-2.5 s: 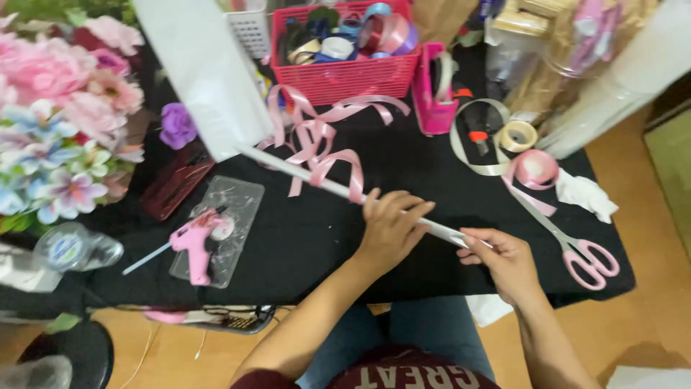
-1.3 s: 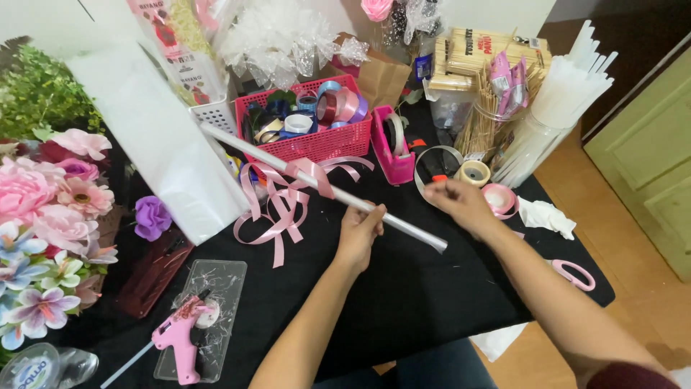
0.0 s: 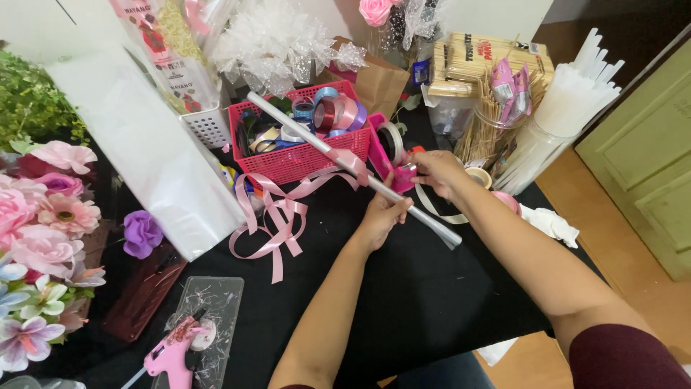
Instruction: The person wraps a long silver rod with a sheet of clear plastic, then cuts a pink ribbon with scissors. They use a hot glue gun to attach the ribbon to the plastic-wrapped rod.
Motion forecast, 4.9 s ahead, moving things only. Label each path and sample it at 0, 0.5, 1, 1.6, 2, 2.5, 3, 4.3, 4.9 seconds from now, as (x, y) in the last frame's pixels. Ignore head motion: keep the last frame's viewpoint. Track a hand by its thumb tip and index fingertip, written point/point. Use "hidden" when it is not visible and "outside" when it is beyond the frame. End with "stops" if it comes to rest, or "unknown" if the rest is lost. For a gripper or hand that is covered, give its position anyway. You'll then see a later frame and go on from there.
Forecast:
long silver rod with pink ribbon loop: (354, 170) (354, 169) (350, 169) (331, 189) (342, 192) (347, 189) (343, 189) (356, 186) (344, 181)
left hand: (411, 201)/(390, 173) (411, 201)/(391, 173) (409, 200)/(389, 172) (396, 195)/(386, 194) (409, 205)/(393, 194) (415, 206)/(399, 196) (416, 207)/(401, 198) (422, 214)/(408, 203) (422, 214)/(410, 204)
right hand: (407, 160)/(410, 161) (406, 167)/(411, 172) (408, 166)/(412, 170) (433, 224)/(438, 186) (451, 221)/(475, 185) (453, 224)/(468, 188) (467, 213)/(467, 191) (470, 218)/(444, 221) (440, 230)/(440, 222)

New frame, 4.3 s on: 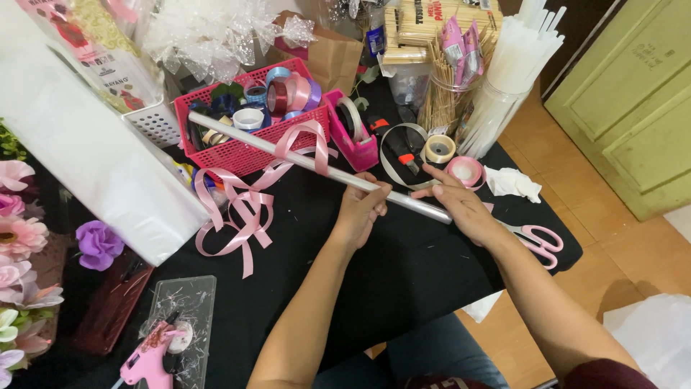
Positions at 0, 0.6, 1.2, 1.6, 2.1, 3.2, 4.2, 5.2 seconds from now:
long silver rod with pink ribbon loop: (320, 168) (307, 164) (296, 166) (311, 154) (354, 199) (355, 271) (263, 211) (205, 99)
left hand: (390, 188)/(376, 179) (391, 188)/(377, 180) (395, 190)/(380, 182) (410, 200)/(397, 170) (354, 213)/(356, 194) (320, 269)/(322, 266) (300, 241)/(286, 215) (287, 233)/(288, 227)
right hand: (436, 187)/(413, 193) (410, 202)/(409, 195) (408, 208)/(406, 194) (426, 213)/(423, 206) (471, 245)/(464, 244) (509, 228)/(512, 188) (392, 192)/(376, 177) (285, 102)/(275, 82)

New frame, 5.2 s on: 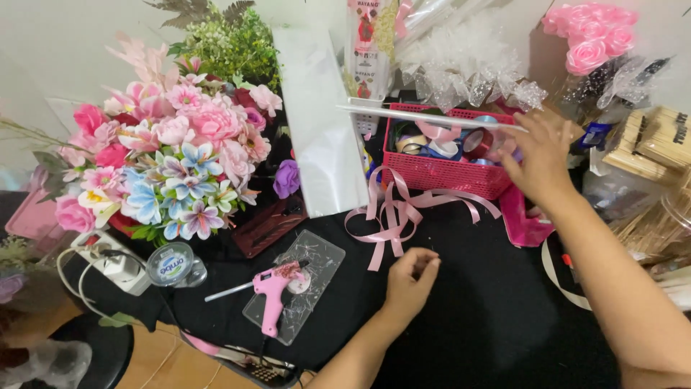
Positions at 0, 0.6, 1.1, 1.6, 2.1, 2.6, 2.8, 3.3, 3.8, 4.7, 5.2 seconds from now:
long silver rod with pink ribbon loop: (434, 118) (469, 125) stops
folded stack of clear plastic sheets: (321, 121) (321, 121) (323, 125) (315, 115) (462, 175) (575, 249) (473, 280) (451, 341) (495, 361) (494, 345) (504, 354)
left hand: (436, 262)/(437, 258) (302, 144)/(293, 135) (305, 133)/(291, 137) (289, 77)/(296, 66) (400, 128)/(397, 94) outside/(471, 306) outside/(489, 318) (488, 369)/(468, 336) (450, 374)/(442, 348) (436, 376)/(426, 351) (438, 374)/(426, 352)
right hand: (498, 152)/(497, 131) (475, 328)/(463, 316) (486, 319)/(480, 309) (483, 318)/(477, 309) (541, 310)/(525, 281) (632, 348)/(618, 346) outside/(558, 340) (500, 387)/(476, 345) (522, 298)/(508, 283) (513, 253)/(509, 246) (523, 271)/(515, 264)

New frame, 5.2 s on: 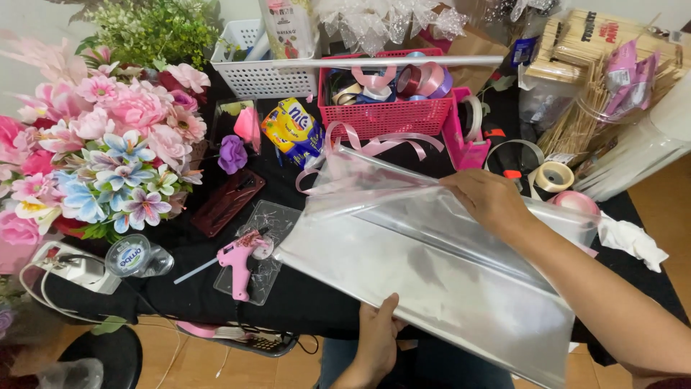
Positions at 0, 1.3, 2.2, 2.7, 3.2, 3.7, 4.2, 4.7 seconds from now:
right hand: (451, 186)/(443, 182) (438, 220)/(428, 191) (428, 236)/(427, 232) (413, 210)/(406, 203) (384, 193)/(390, 189) (362, 156)/(363, 160) (396, 190)/(390, 185) (403, 167)/(410, 164)

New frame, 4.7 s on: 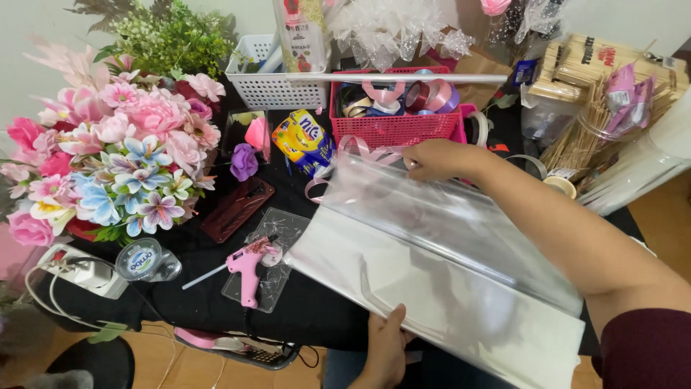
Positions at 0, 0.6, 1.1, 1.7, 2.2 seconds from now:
single clear plastic sheet: hidden hidden (460, 216) (435, 187) (447, 181)
left hand: (400, 307)/(395, 291) (400, 306)/(393, 289) (400, 303)/(392, 286) (400, 297)/(396, 280) (403, 298)/(404, 281)
right hand: (413, 175)/(420, 172) (480, 215)/(473, 218) (458, 205)/(457, 202) (482, 158)/(471, 166) (498, 154)/(483, 156)

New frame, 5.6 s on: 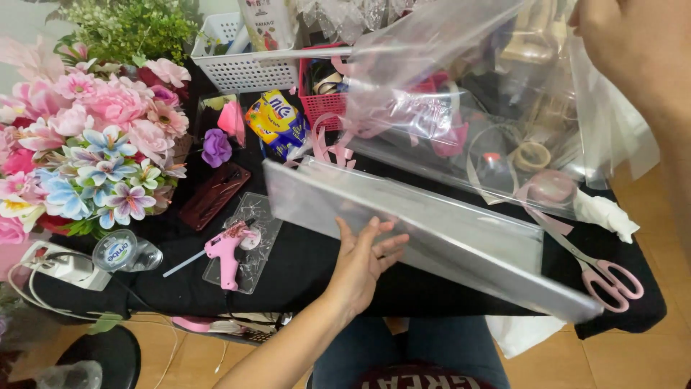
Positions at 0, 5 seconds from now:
folded stack of clear plastic sheets: (416, 229) (208, 77)
single clear plastic sheet: (486, 97) (411, 204)
left hand: (376, 221)/(333, 223) (299, 142)/(285, 125)
right hand: (599, 3)/(583, 41) (405, 52)/(413, 30)

